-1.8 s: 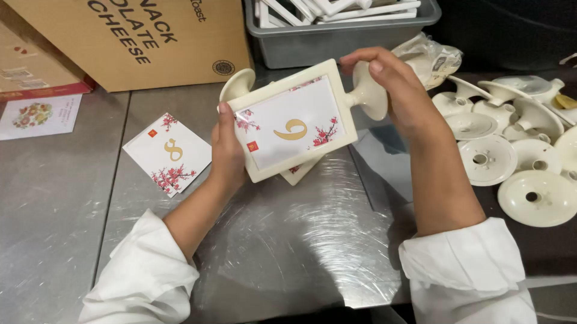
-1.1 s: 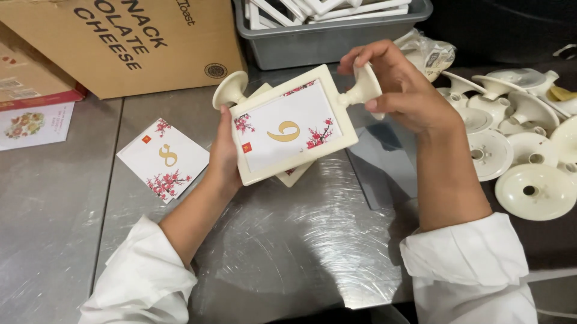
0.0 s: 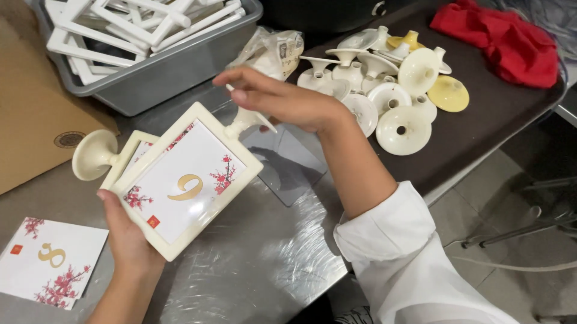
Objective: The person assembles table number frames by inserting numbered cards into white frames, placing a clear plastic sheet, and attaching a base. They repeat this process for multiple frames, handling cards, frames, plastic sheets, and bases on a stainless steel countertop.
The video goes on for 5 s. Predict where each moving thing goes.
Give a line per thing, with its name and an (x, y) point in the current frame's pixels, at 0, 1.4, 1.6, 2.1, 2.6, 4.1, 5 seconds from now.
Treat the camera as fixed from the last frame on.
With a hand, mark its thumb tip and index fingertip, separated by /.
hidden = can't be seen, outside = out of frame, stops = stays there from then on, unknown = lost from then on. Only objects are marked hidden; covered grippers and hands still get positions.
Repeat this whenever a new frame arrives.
cream rectangular frame: (187, 180) (218, 172) (234, 146) (234, 148) (286, 85) (169, 35) hidden
number 6 card: (185, 184) (125, 223) (148, 196) (166, 195) (108, 186) (55, 274) outside
cream rectangular frame: (135, 153) (135, 153) (135, 153) (135, 153) (135, 153) (135, 153) (179, 177)
cream round stand base: (96, 155) (96, 155) (96, 155) (96, 155) (96, 155) (96, 155) (161, 101)
number 5 card: (140, 155) (140, 155) (140, 155) (140, 155) (140, 155) (140, 155) (179, 199)
left hand: (103, 193)/(137, 173) (139, 196)/(186, 188) (185, 192)/(194, 175) (183, 187)/(195, 202) (116, 187)/(121, 179) (53, 230)/(40, 220) (133, 172)/(148, 161)
right hand: (236, 94)/(216, 88) (261, 117)/(254, 119) (277, 94)/(278, 107) (274, 97)/(273, 110) (336, 69)/(332, 74) (191, 32)/(195, 26) (210, 140)/(209, 144)

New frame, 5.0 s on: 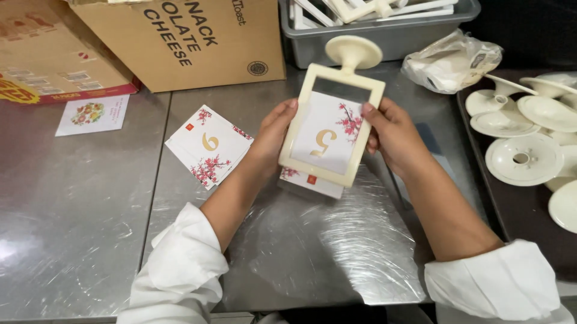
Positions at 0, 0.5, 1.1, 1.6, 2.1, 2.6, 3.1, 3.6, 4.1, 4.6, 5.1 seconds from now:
cream rectangular frame: (332, 124) (375, 111) (371, 151) (431, 92) (442, 84) (426, 92) (444, 78) (370, 133) (357, 125) (336, 130) (351, 112)
cream round stand base: (353, 53) (425, 47) (442, 115) (508, 104) (496, 118) (506, 109) (510, 110) (437, 131) (446, 128) (423, 143) (437, 132)
number 5 card: (325, 142) (335, 163) (316, 182) (271, 143) (194, 135) (205, 152) (209, 147) stops
left hand: (295, 104)/(303, 102) (336, 151)/(331, 106) (323, 171)/(340, 135) (270, 136)/(270, 132) (204, 118)/(214, 118) (223, 134)/(225, 121) (401, 148)/(387, 100) (334, 163)/(329, 111) (314, 92)/(321, 111) (308, 100)/(310, 111) (297, 68)/(303, 68)
right hand: (365, 106)/(359, 110) (411, 107)/(407, 111) (450, 105)/(429, 96) (531, 91)/(507, 83) (511, 106)/(496, 98) (559, 90)/(490, 85) (572, 98)/(502, 85) (472, 101)/(412, 108) (439, 134)/(447, 90) (391, 137)/(399, 133) (478, 108)/(441, 85)

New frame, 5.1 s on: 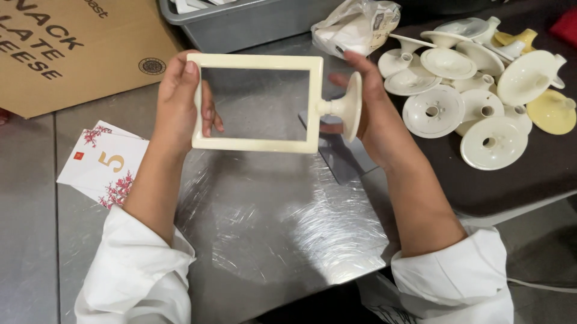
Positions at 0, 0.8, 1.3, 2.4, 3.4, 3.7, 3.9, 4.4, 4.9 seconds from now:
cream rectangular frame: (256, 103) (245, 96) (167, 113) hidden hidden hidden hidden hidden hidden
cream round stand base: (349, 107) (467, 72) (420, 79) hidden (478, 88) stops
stack of clear plastic sheets: (347, 155) (347, 155) (347, 155) (347, 155) (343, 143) (341, 143) (341, 142) (306, 142) (294, 126)
left hand: (193, 63)/(202, 61) (186, 70)/(188, 86) (80, 75)/(85, 87) (321, 204)/(328, 160) (318, 209)/(325, 163) (316, 207)/(326, 163) (314, 206)/(325, 163) (278, 143)/(256, 116) (264, 130)/(261, 126)
right hand: (376, 77)/(346, 57) (445, 86)/(485, 28) (415, 71)/(420, 72) outside (338, 116)/(363, 106) (338, 108)/(357, 101) (345, 113)/(353, 100) (301, 131)/(291, 113) (335, 125)/(333, 104)

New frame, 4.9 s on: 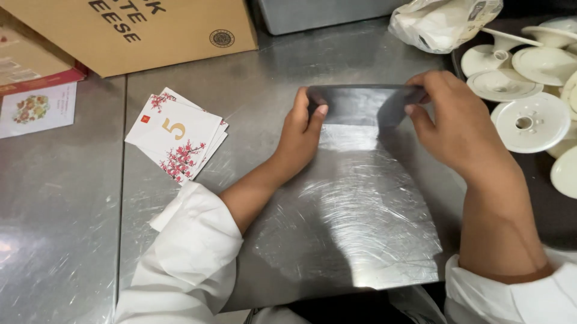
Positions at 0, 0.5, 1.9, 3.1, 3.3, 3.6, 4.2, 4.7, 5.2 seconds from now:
number 5 card: (174, 133) (174, 133) (174, 133) (171, 123) (176, 125) (174, 122) (154, 110) (169, 107) (113, 112)
stack of clear plastic sheets: (362, 106) (349, 99) (301, 50) stops
left hand: (324, 108)/(321, 103) (310, 94)/(308, 85) (296, 126)/(278, 81) (98, 128)/(123, 126) (100, 129)/(124, 127) (118, 127)/(130, 130) (149, 121)/(133, 104) (143, 110)/(174, 110) (84, 122)/(123, 107)
right hand: (406, 111)/(408, 87) (382, 97)/(384, 87) outside (194, 104)/(200, 75) (195, 103)/(208, 72) (195, 111)/(186, 85) (180, 103)/(172, 68) (184, 77)/(190, 73) (234, 84)/(230, 59)

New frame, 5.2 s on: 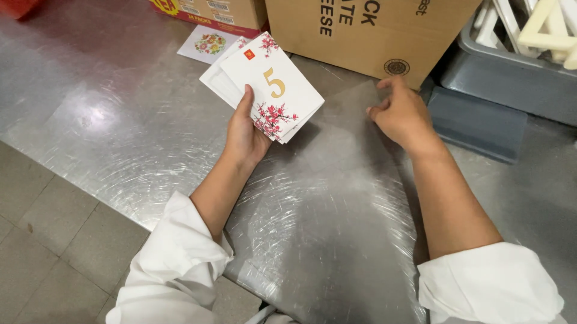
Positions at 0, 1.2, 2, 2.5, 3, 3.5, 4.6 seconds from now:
number 6 card: hidden (241, 84) (292, 108) (299, 112) (268, 99) (315, 128) (323, 245)
number 5 card: (272, 86) (367, 166) (339, 191) stops
number 7 card: hidden (188, 69) (249, 69) (252, 68) (216, 69) (265, 75) (268, 72)
clear plastic sheet: hidden hidden (369, 106) (351, 96) (380, 96) hidden hidden
left hand: (245, 81)/(274, 83) (231, 81)/(253, 74) (292, 99)/(291, 98) (308, 111)/(300, 98) (265, 91)/(266, 90) (318, 121)/(312, 104) (310, 114)/(306, 108)
right hand: (371, 112)/(381, 90) (383, 151)/(375, 112) (381, 114)/(388, 107) (361, 117)/(373, 104) (399, 104)/(408, 89) (348, 127)/(363, 104) (348, 129)/(362, 124)

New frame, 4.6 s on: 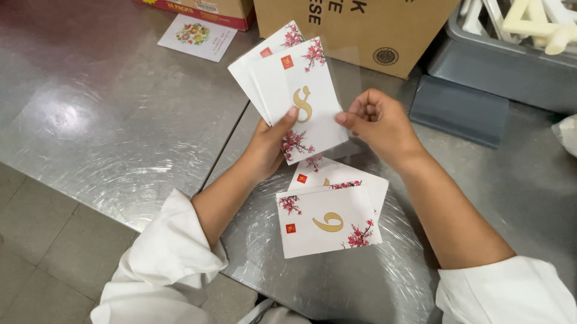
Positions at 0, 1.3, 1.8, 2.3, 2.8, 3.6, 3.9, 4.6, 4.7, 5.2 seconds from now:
number 8 card: (300, 102) (242, 73) (320, 97) (332, 202) (333, 231) stops
number 7 card: (257, 59) (186, 63) (258, 72) (261, 77) (273, 81) (268, 84) (268, 81) (350, 122) (347, 122) (364, 105)
clear plastic sheet: (334, 95) (362, 86) hidden hidden hidden hidden hidden hidden hidden hidden
clear plastic sheet: hidden hidden hidden (293, 76) (356, 80) (353, 84) hidden hidden hidden hidden
left hand: (301, 101)/(296, 96) (238, 75)/(238, 78) (284, 95)/(288, 98) (278, 89)/(277, 91) (268, 88)/(281, 90) (255, 84)/(271, 88) (254, 85)/(265, 86) (239, 84)/(269, 81) (242, 84)/(274, 82) (286, 98)/(296, 93)
right hand: (338, 116)/(352, 111) (390, 90)/(394, 83) (345, 112)/(355, 105) (352, 142)/(353, 134) (373, 95)/(377, 91) (375, 96)/(370, 84) (340, 125)/(338, 107) (354, 118)/(382, 85) (351, 121)/(380, 82) (388, 90)/(410, 63)

